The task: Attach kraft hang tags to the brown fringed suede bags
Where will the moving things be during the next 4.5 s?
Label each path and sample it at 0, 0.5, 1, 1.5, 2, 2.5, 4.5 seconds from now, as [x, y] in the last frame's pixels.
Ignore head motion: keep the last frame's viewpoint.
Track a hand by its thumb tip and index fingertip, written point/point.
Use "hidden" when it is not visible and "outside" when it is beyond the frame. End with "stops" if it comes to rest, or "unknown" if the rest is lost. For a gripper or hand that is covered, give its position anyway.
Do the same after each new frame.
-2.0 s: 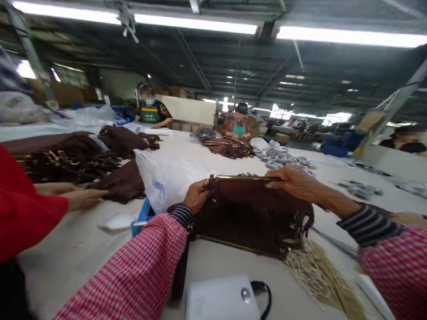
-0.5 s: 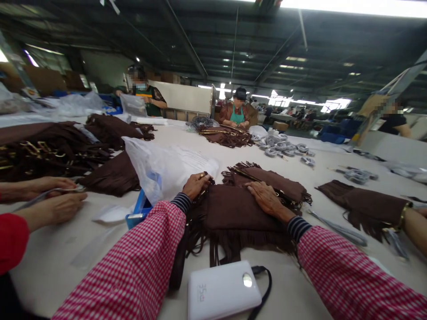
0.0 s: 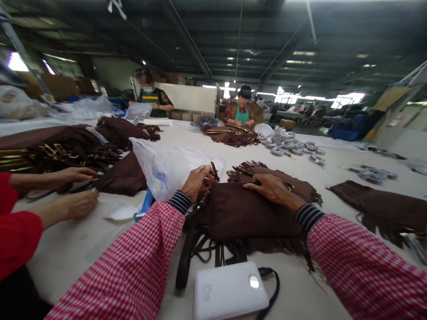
brown fringed suede bag: [247, 213] [249, 145] [245, 204] [248, 206] [246, 207] [246, 207] hidden
brown fringed suede bag: [288, 185] [288, 185] [288, 185] [276, 179] [274, 181] [284, 165] [252, 214]
left hand: [213, 166]/[214, 173] [209, 105]/[216, 111] [212, 208]/[210, 213] [215, 214]/[219, 205] [212, 216]/[216, 206] [213, 209]/[215, 202] [226, 179]/[224, 169]
right hand: [245, 184]/[255, 187] [265, 128]/[269, 125] [246, 231]/[246, 230] [294, 202]/[291, 185] [305, 174]/[301, 173] [319, 135]/[318, 142] [282, 191]/[273, 188]

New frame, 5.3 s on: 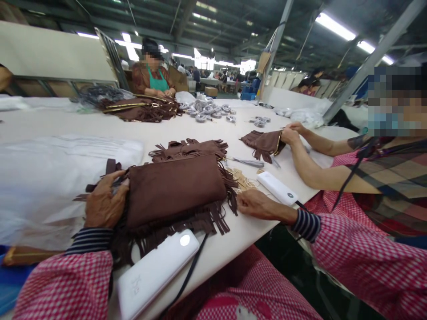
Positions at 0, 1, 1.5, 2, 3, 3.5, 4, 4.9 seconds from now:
brown fringed suede bag: [175, 189] [176, 189] [171, 196] [167, 194] [161, 201] [159, 203] [155, 204] [160, 199]
kraft hang tag with string: hidden [221, 173] [186, 193] [186, 188] [178, 189] [172, 191] [165, 192] [169, 190]
left hand: [129, 179]/[127, 170] [116, 181]/[117, 177] [119, 187]/[126, 183] [121, 178]/[125, 180] [107, 182]/[109, 182] [103, 182]/[106, 180] [100, 183]/[98, 177] [119, 177]/[128, 179]
right hand: [242, 208]/[244, 211] [226, 113]/[225, 110] [147, 175]/[146, 176] [136, 171]/[134, 167] [130, 172]/[114, 170] [128, 173]/[116, 171] [120, 176]/[118, 178] [117, 173]/[122, 171]

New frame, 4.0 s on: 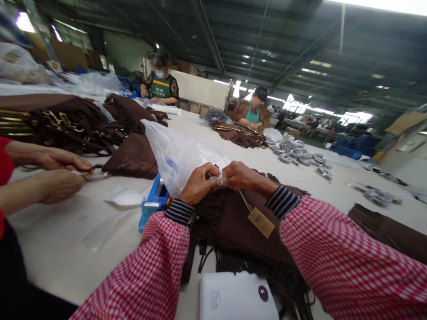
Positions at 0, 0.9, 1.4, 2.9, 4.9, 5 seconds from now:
kraft hang tag with string: [261, 222] [261, 221] [236, 206] [233, 204] hidden hidden
left hand: [218, 183]/[219, 178] [227, 184]/[230, 188] [223, 174]/[223, 177] [225, 178]/[223, 183] [220, 181]/[220, 166] [222, 182]/[219, 164]
right hand: [229, 184]/[229, 185] [230, 182]/[232, 181] [229, 182]/[226, 183] [229, 184]/[226, 187] [226, 186]/[223, 190] [225, 187]/[223, 191]

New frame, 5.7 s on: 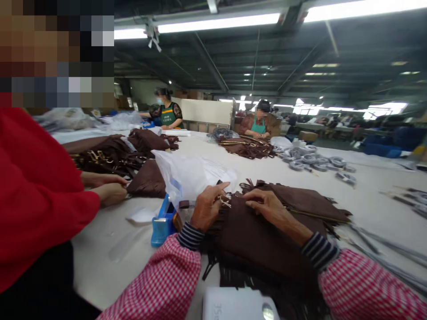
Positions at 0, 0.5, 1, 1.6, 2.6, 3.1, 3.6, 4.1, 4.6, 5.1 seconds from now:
brown fringed suede bag: [262, 238] [263, 237] [259, 233] [258, 237] [262, 239] [292, 239] [148, 142] stops
left hand: [223, 197]/[230, 184] [233, 203]/[244, 179] [225, 209]/[237, 186] [220, 207]/[225, 186] [237, 230]/[223, 233] [257, 223]/[253, 211] unknown
right hand: [247, 203]/[243, 202] [289, 218]/[284, 220] [236, 208]/[236, 215] [240, 202]/[240, 207] [321, 247]/[328, 258] unknown

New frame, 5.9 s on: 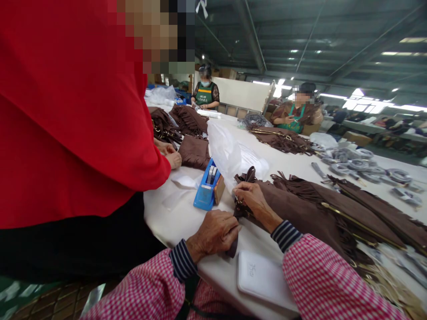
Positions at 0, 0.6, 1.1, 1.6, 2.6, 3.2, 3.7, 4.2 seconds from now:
translucent white paper strip: [174, 198] hidden hidden [182, 213] outside outside [242, 310] [240, 307]
left hand: [239, 228]/[234, 233] [197, 205]/[199, 206] [179, 196]/[180, 201] [177, 223]/[175, 229] outside outside [231, 290]/[227, 303] [221, 298]/[218, 295]
right hand: [235, 190]/[236, 194] [228, 199]/[232, 205] [231, 197]/[232, 203] [252, 198]/[249, 200] outside outside outside/[247, 272] [253, 312]/[258, 307]

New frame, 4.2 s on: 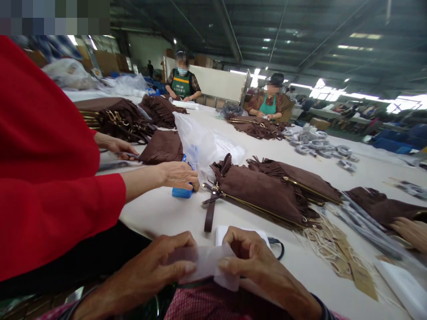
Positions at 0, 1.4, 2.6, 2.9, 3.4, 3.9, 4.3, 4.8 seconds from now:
brown fringed suede bag: [259, 193] [274, 197] [277, 193] [280, 191] [263, 194] [261, 198] stops
translucent white paper strip: [210, 264] [242, 208] [227, 190] [256, 199] [185, 237] [192, 253] [179, 262] [187, 244]
left hand: [196, 262]/[195, 262] [236, 210]/[240, 212] [232, 193]/[232, 193] [253, 203]/[254, 204] [193, 237]/[192, 240] [197, 255]/[198, 254] [178, 271]/[182, 270] [172, 254]/[184, 239]
right hand: [221, 265]/[227, 262] [270, 182]/[266, 180] [280, 170]/[275, 168] [278, 169]/[274, 167] [246, 200]/[240, 204] [214, 233]/[208, 247] [194, 232]/[192, 235] [198, 240]/[194, 256]

